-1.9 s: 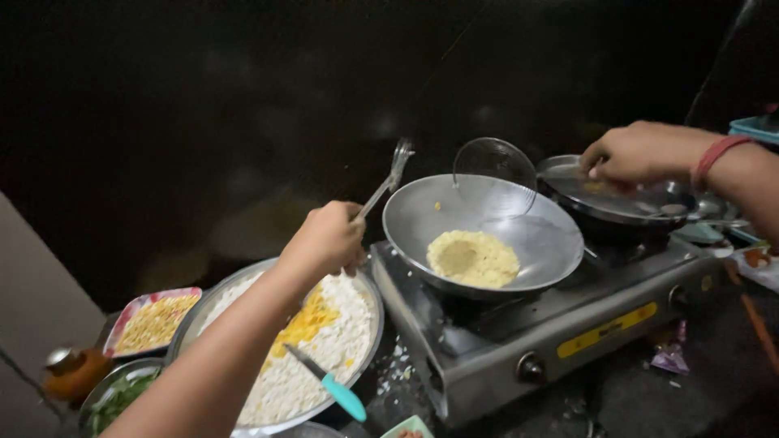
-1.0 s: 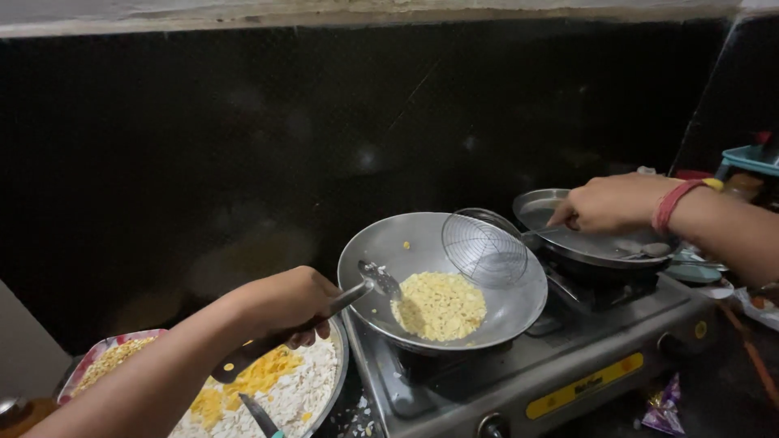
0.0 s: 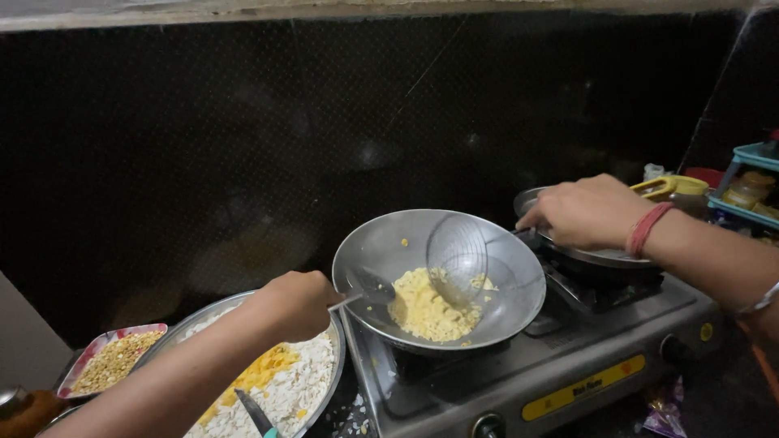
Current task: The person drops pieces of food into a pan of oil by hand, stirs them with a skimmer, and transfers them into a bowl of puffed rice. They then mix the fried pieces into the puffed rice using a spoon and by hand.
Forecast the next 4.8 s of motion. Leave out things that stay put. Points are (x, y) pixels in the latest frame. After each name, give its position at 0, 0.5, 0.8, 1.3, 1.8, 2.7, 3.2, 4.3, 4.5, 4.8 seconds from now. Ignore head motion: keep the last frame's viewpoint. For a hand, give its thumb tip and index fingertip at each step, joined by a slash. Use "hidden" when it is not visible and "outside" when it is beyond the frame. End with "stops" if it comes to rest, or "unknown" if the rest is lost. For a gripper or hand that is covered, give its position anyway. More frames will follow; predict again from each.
wire skimmer with yellow handle: (489, 243) (499, 236) (488, 257) (506, 235) (489, 269) (496, 293) (500, 280) (510, 267) (537, 247) (513, 281)
perforated steel spoon: (338, 304) (337, 299) (337, 300) (335, 297) (326, 292) (383, 306) (387, 269) (372, 277) (374, 313) (406, 316)
batch of yellow fried pieces: (433, 304) (427, 305) (425, 307) (428, 306) (424, 313) (415, 312) (430, 304) (443, 293) (491, 269) (451, 313)
left hand: (308, 316)/(341, 304) (307, 308)/(321, 308) (305, 307)/(330, 305) (301, 305)/(309, 315) (298, 296)/(310, 303) (361, 315)/(361, 307) (360, 290)/(364, 282) (347, 290)/(353, 284) (340, 308)/(344, 312) (367, 314)/(356, 325)
right hand: (563, 231)/(523, 225) (577, 220)/(540, 215) (557, 238)/(530, 235) (565, 235)/(541, 228) (552, 249)/(531, 256) (556, 286)/(524, 287) (566, 269)/(539, 273) (573, 257)/(547, 263) (616, 242)/(573, 239) (587, 271)/(545, 271)

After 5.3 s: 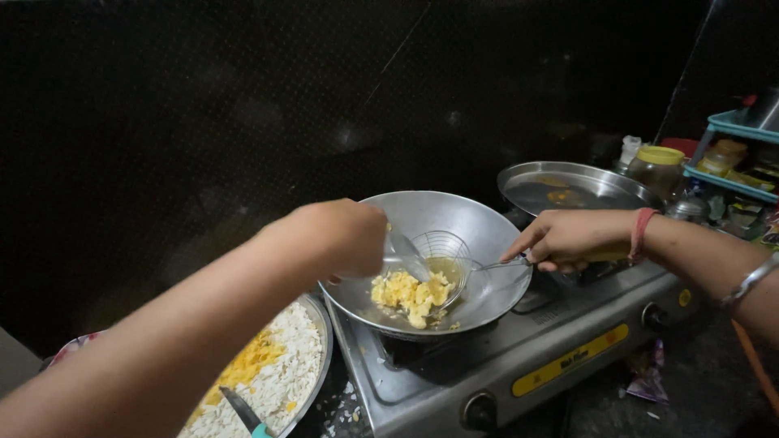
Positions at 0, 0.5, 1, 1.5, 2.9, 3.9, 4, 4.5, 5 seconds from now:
wire skimmer with yellow handle: (471, 269) (500, 215) (470, 262) (502, 232) (499, 221) (518, 221) (517, 226) (478, 273) (488, 237)
perforated steel spoon: (391, 251) (342, 276) (390, 258) (335, 287) (347, 277) (344, 286) (355, 289) (384, 279) (337, 234)
batch of yellow fried pieces: (411, 293) (460, 230) (417, 289) (457, 255) (458, 238) (476, 240) (476, 246) (427, 297) (436, 248)
left hand: (357, 263)/(357, 267) (308, 273)/(311, 275) (355, 281)/(361, 275) (309, 285)/(310, 287) (316, 280)/(314, 280) (322, 282)/(318, 285) (326, 291)/(324, 289) (347, 283)/(345, 292) (306, 249)/(309, 253)
right hand: (533, 258)/(508, 260) (558, 211)/(530, 207) (532, 256)/(500, 258) (579, 216)/(549, 221) (553, 222)/(522, 218) (587, 212)/(558, 212) (583, 215)/(549, 216) (542, 265)/(511, 268) (550, 229)/(527, 231)

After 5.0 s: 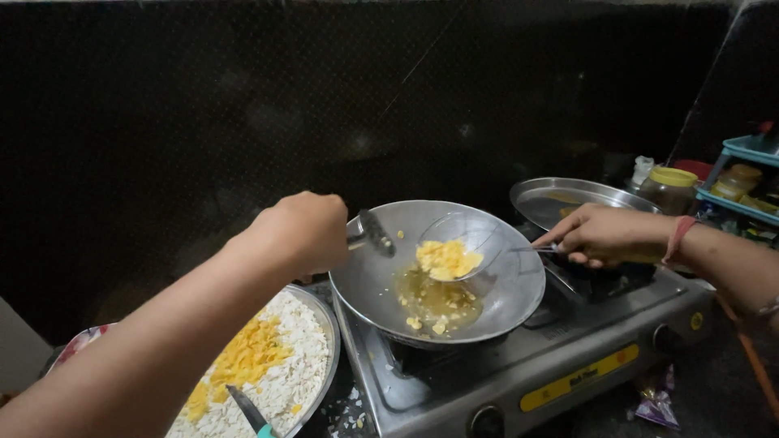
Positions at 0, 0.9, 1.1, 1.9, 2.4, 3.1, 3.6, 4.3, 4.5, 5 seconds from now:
wire skimmer with yellow handle: (499, 251) (492, 277) (503, 269) (504, 288) (483, 276) (492, 253) (488, 289) (480, 296) (486, 298) (488, 266)
perforated steel spoon: (353, 241) (375, 288) (358, 283) (393, 293) (376, 254) (375, 293) (374, 297) (380, 277) (382, 271) (386, 255)
batch of yellow fried pieces: (447, 259) (437, 297) (448, 291) (444, 311) (420, 287) (441, 267) (426, 312) (415, 314) (422, 318) (428, 277)
left hand: (323, 254)/(325, 257) (346, 284)/(342, 288) (326, 281)/(326, 282) (356, 300)/(354, 311) (345, 265)/(344, 270) (344, 299)/(343, 299) (337, 297)/(341, 298) (351, 314)/(351, 313) (353, 315)/(351, 313) (347, 286)/(355, 283)
right hand: (562, 246)/(538, 246) (555, 269)/(530, 272) (571, 258)/(546, 262) (571, 273)/(544, 281) (550, 267)/(524, 270) (552, 249)/(522, 248) (561, 275)/(525, 281) (550, 281)/(518, 288) (551, 282)/(526, 288) (555, 259)/(529, 262)

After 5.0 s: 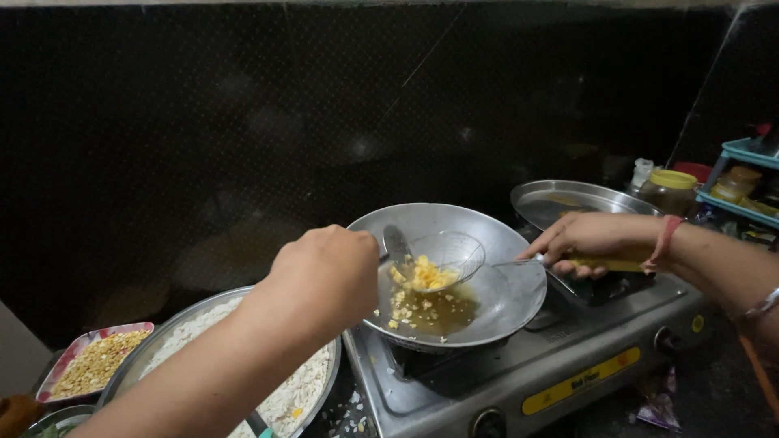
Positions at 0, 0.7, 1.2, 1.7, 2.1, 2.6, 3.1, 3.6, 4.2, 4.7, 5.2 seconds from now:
wire skimmer with yellow handle: (484, 264) (484, 272) (463, 280) (483, 241) (484, 223) (487, 256) (477, 236) (484, 252) (491, 248) (483, 261) (486, 245)
perforated steel spoon: (385, 253) (376, 301) (387, 267) (348, 209) (329, 221) (297, 249) (289, 245) (293, 264) (287, 261) (278, 287) (250, 290)
batch of yellow fried pieces: (425, 275) (429, 291) (408, 299) (419, 245) (416, 226) (422, 260) (406, 233) (417, 248) (422, 232) (417, 252) (411, 228)
left hand: (346, 284)/(353, 281) (349, 313)/(346, 304) (350, 298)/(356, 295) (313, 248)/(317, 252) (304, 259)/(321, 242) (280, 278)/(312, 246) (288, 270)/(309, 231) (286, 290)/(307, 252) (296, 291)/(301, 247) (285, 309)/(298, 266) (264, 311)/(267, 264)
right hand: (550, 256)/(525, 259) (550, 262)/(518, 264) (524, 273)/(500, 277) (548, 234)/(525, 240) (551, 229)/(526, 232) (557, 257)/(535, 256) (538, 251)/(517, 249) (543, 275)/(521, 270) (553, 291)/(528, 276) (548, 296)/(527, 285) (543, 291)/(518, 274)

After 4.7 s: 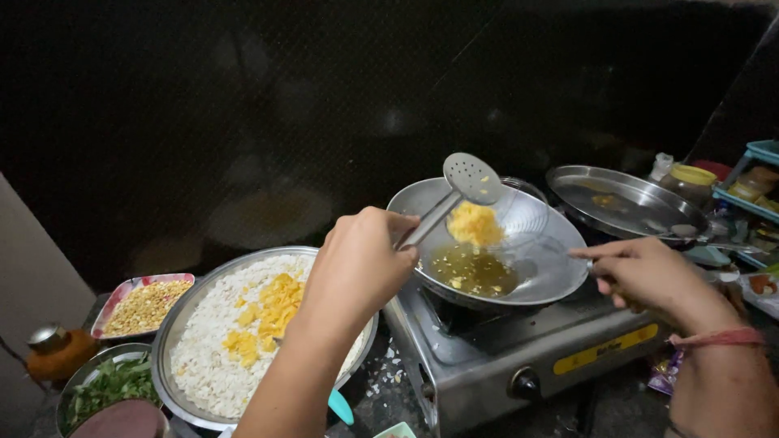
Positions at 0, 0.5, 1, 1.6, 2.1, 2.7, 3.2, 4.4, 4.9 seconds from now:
wire skimmer with yellow handle: (538, 236) (545, 221) (527, 218) (510, 208) (312, 272) (309, 291) (304, 312) (316, 306) (316, 306)
perforated steel spoon: (422, 226) (402, 225) (380, 231) (345, 238) (200, 295) (207, 334) (229, 340) (236, 348) (236, 348)
batch of yellow fried pieces: (475, 224) (475, 201) (471, 195) (458, 179) (295, 265) (289, 295) stops
black stove knob: (526, 384) (526, 384) (526, 384) (526, 384) (526, 384) (526, 384) (526, 384) (494, 363) (536, 370)
left hand: (407, 250)/(412, 217) (389, 250)/(385, 213) (367, 261)/(366, 223) (329, 264)/(328, 229) (181, 329)/(184, 300) (193, 363)/(195, 340) (225, 373)/(220, 349) (476, 372)/(480, 366) (524, 380)/(527, 366)
right hand: (602, 269)/(579, 259) (600, 263)/(574, 248) (589, 257)/(567, 240) (569, 248)/(547, 227) (357, 298)/(346, 281) (344, 325)/(332, 307) (335, 339)/(328, 311) (493, 367)/(483, 351) (539, 367)/(529, 358)

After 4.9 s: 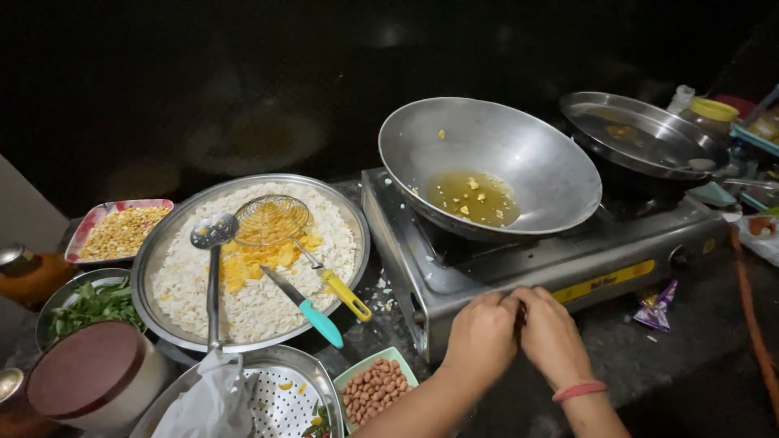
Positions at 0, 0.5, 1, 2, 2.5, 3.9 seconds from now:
black stove knob: (520, 313) (527, 305) (532, 309) (529, 316) (547, 299) (401, 350)
left hand: (508, 322)/(512, 309) (522, 309)/(519, 313) (521, 316)/(519, 319) (517, 322)/(518, 323) (534, 299)/(537, 294) (208, 41)/outside
right hand: (523, 310)/(514, 302) (533, 305)/(536, 300) (541, 312)/(535, 310) (538, 310)/(532, 309) (551, 301)/(540, 284) (259, 84)/outside

